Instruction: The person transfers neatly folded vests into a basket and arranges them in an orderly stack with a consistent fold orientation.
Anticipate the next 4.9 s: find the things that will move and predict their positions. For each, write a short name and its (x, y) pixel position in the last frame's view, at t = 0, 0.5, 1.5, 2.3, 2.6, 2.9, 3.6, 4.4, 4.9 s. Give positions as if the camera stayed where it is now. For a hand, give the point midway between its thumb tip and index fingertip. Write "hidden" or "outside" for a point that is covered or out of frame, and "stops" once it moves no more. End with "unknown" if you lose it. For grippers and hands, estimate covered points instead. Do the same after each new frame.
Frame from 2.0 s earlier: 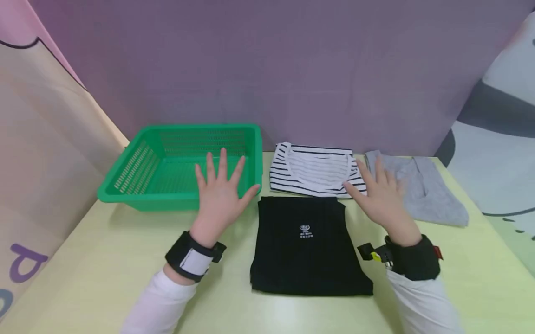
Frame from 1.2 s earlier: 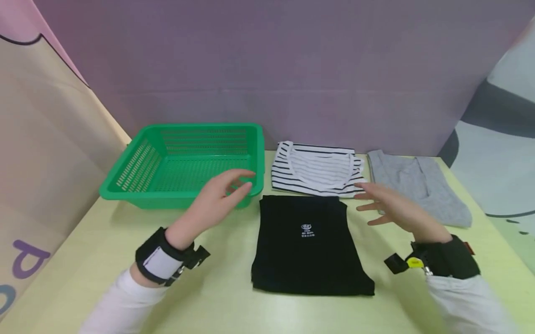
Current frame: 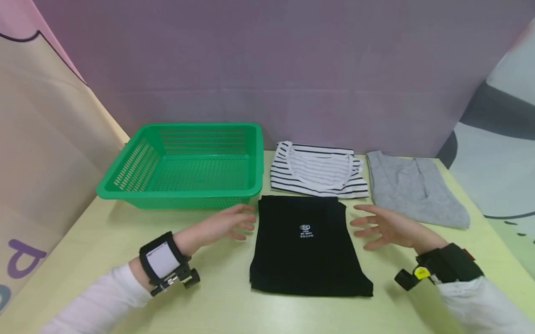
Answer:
left hand: (256, 213) (255, 216) (262, 215) (277, 220) (286, 222) (291, 228) (291, 226) (288, 231) (288, 230)
right hand: (360, 207) (355, 213) (344, 227) (339, 226) (326, 228) stops

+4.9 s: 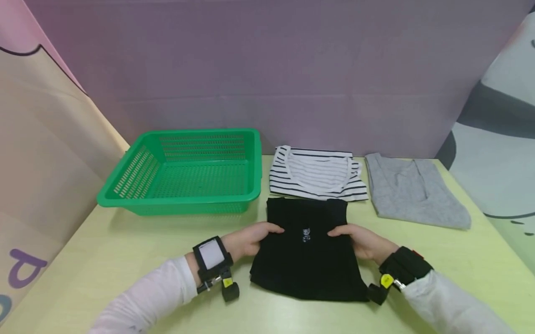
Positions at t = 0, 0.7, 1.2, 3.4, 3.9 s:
folded black vest with white logo: (308, 249) (307, 249) (307, 250) (320, 243) (320, 236)
left hand: (288, 234) (287, 236) (287, 237) (293, 227) (293, 218)

